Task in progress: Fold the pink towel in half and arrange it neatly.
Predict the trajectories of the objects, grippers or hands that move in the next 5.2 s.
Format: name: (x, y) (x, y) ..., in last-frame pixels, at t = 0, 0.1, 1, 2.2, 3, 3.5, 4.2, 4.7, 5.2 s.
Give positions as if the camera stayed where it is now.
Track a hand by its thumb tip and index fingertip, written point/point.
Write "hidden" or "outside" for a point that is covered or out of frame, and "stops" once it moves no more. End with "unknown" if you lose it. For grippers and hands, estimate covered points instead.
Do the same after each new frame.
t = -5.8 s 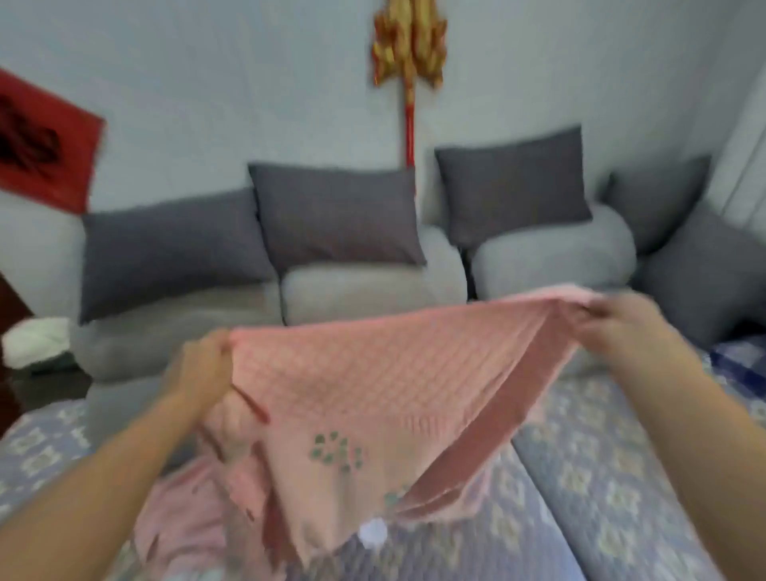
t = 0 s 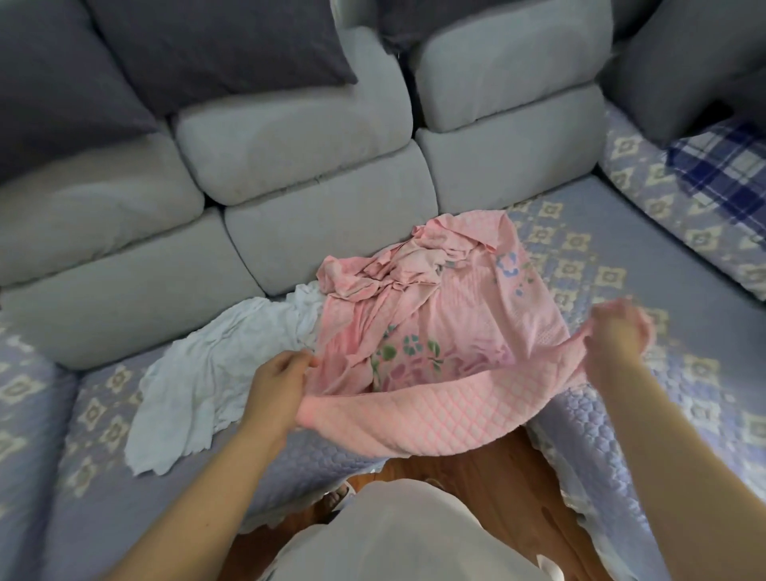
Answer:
pink floral towel: (443, 341) (444, 338) (462, 319) (686, 267) outside outside outside outside (699, 287)
left hand: (307, 356)/(321, 364) (345, 354)/(353, 364) (439, 351)/(445, 359) (686, 257)/(674, 259) (742, 228)/(718, 240) (710, 279)/(705, 289) (609, 29)/(609, 42) outside/(750, 45) (670, 321)/(661, 325)

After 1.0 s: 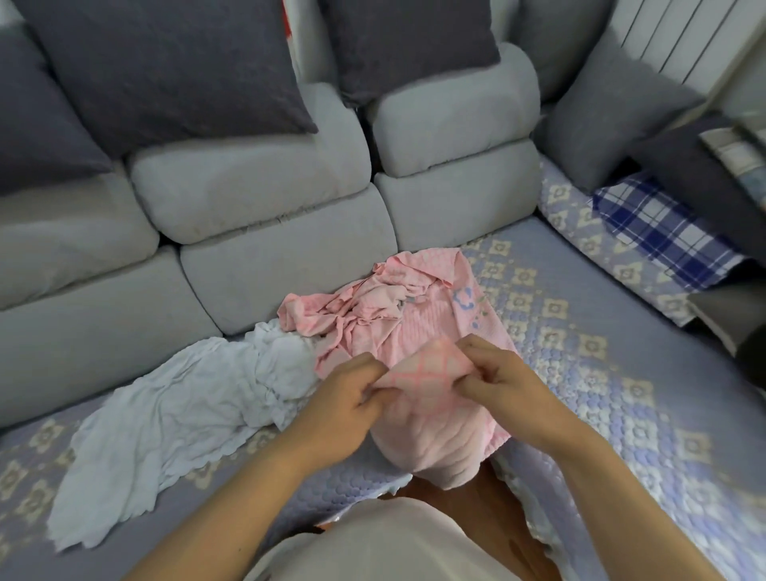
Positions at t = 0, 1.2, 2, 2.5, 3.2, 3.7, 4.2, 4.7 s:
pink floral towel: (416, 357) (604, 304) outside outside (688, 222) outside (622, 318) (618, 291)
left hand: (396, 389)/(402, 397) (604, 295)/(595, 297) (648, 268)/(632, 278) (629, 312)/(626, 320) (529, 106)/(530, 115) (708, 87)/(634, 126) (601, 350)/(594, 354) (607, 329)/(605, 312)
right hand: (454, 384)/(450, 387) outside outside outside outside unknown

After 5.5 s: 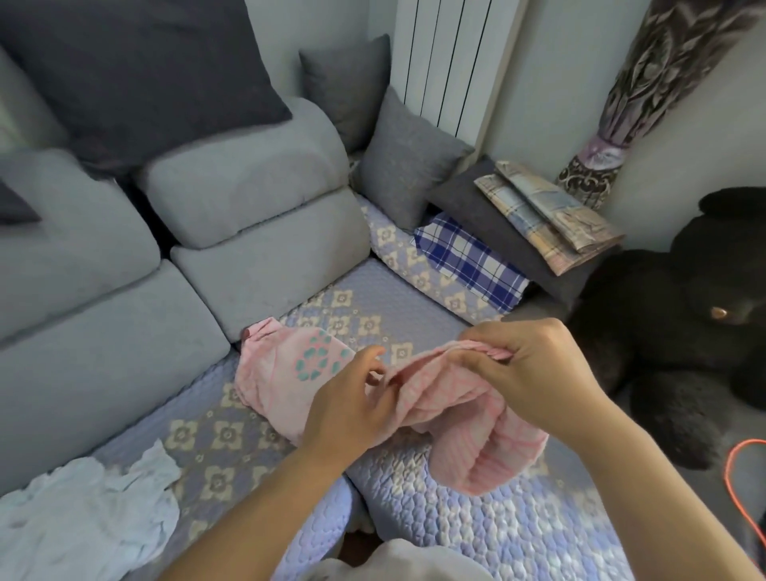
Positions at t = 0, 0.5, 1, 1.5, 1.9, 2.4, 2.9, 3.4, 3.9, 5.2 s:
pink floral towel: (413, 395) (414, 397) (416, 391) (394, 386) (391, 389) (383, 387) (381, 387) (375, 384) (380, 376) (368, 466)
left hand: (395, 379)/(388, 355) (388, 398)/(375, 406) (379, 442)/(379, 442) (403, 460)/(407, 418) (362, 408)/(349, 403) (377, 409)/(353, 392) (339, 421)/(345, 411) (404, 452)/(391, 441) (381, 431)/(380, 414) (219, 536)/(202, 532)
right hand: (454, 347)/(452, 342) (465, 340)/(461, 335) (498, 316)/(493, 314) (482, 291)/(478, 293) (464, 293)/(459, 298) (456, 284)/(455, 294) (473, 265)/(472, 278) (448, 263)/(448, 275) (455, 254)/(459, 276) (501, 513)/(489, 503)

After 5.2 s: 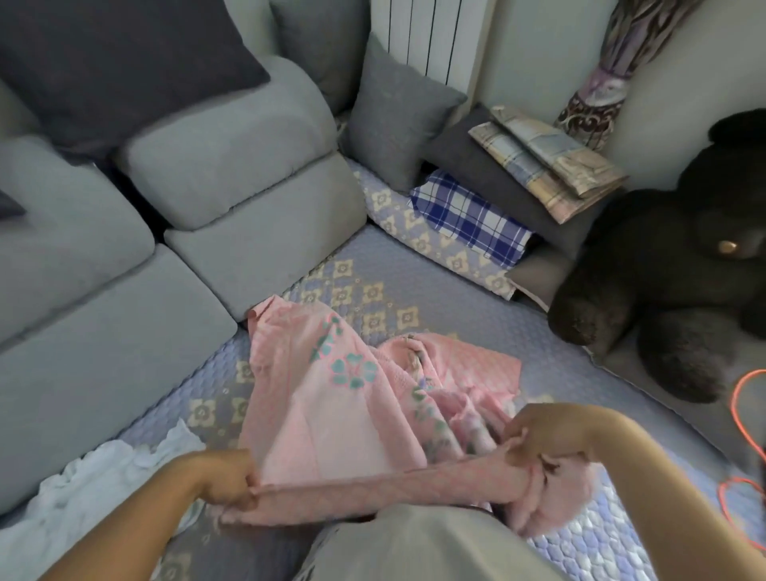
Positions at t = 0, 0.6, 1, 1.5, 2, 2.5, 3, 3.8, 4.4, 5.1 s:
pink floral towel: (383, 425) (466, 10) (441, 241) (384, 372) (332, 353) (335, 375) (355, 372) (334, 368) (327, 369) (320, 373)
left hand: (248, 500)/(231, 497) outside (260, 182)/(225, 192) (264, 445)/(266, 432) (332, 419)/(321, 424) (261, 401)/(263, 399) (247, 415)/(243, 413) (243, 405)/(242, 425) (266, 424)/(269, 442) (276, 443)/(294, 448)
right hand: (515, 457)/(502, 449) outside (607, 251)/(606, 275) (525, 471)/(517, 478) (327, 439)/(331, 414) (395, 352)/(381, 343) (497, 369)/(466, 356) (307, 441)/(297, 414) (305, 415)/(313, 450) (280, 443)/(287, 448)

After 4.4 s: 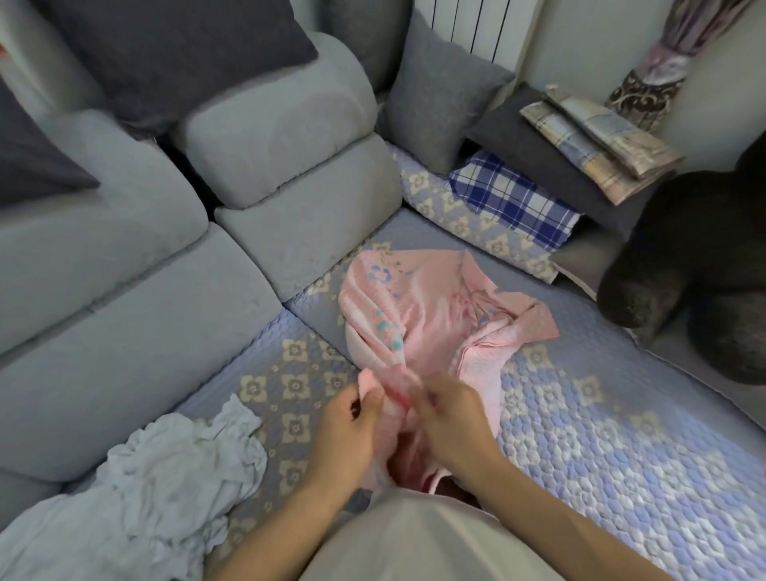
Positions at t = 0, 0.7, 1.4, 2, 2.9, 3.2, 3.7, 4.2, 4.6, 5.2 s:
pink floral towel: (433, 335) (433, 338) (415, 385) (415, 375) (432, 329) (426, 325) (427, 334) (432, 340) (418, 350) (429, 367)
left hand: (378, 387)/(383, 404) (393, 404)/(412, 409) (176, 422)/(179, 431) (267, 339)/(272, 324) (251, 237)/(255, 225) (227, 230)/(231, 219) (222, 254)/(226, 244) (205, 288)/(204, 278) (177, 367)/(183, 349) (252, 424)/(270, 410)
right hand: (412, 381)/(421, 414) (401, 404)/(402, 410) (564, 528)/(586, 519) (440, 444)/(445, 437) (469, 403)/(479, 412) (475, 404)/(474, 397) (505, 421)/(466, 389) (520, 356)/(511, 354) (484, 408)/(491, 415) (534, 407)/(525, 401)

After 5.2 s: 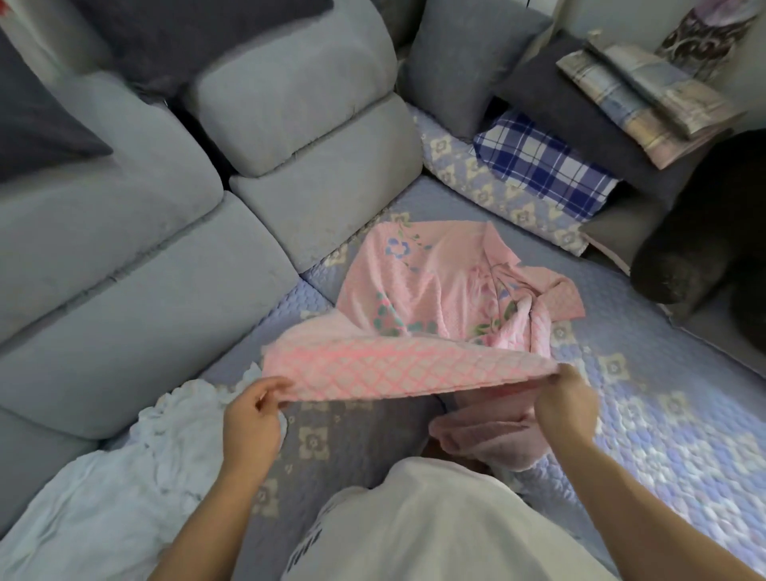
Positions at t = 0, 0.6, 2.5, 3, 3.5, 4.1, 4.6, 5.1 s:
pink floral towel: (449, 341) (440, 335) outside outside (420, 325) (417, 357) (454, 345) (486, 395)
left hand: (269, 394)/(287, 381) (280, 364)/(266, 373) outside outside (219, 403)/(220, 404) (256, 398)/(267, 386) (375, 381)/(388, 373) (302, 378)/(301, 378)
right hand: (558, 386)/(549, 379) (537, 416)/(528, 410) outside outside (438, 415)/(452, 403) (452, 471)/(473, 468) (505, 413)/(497, 403) (742, 563)/(737, 557)

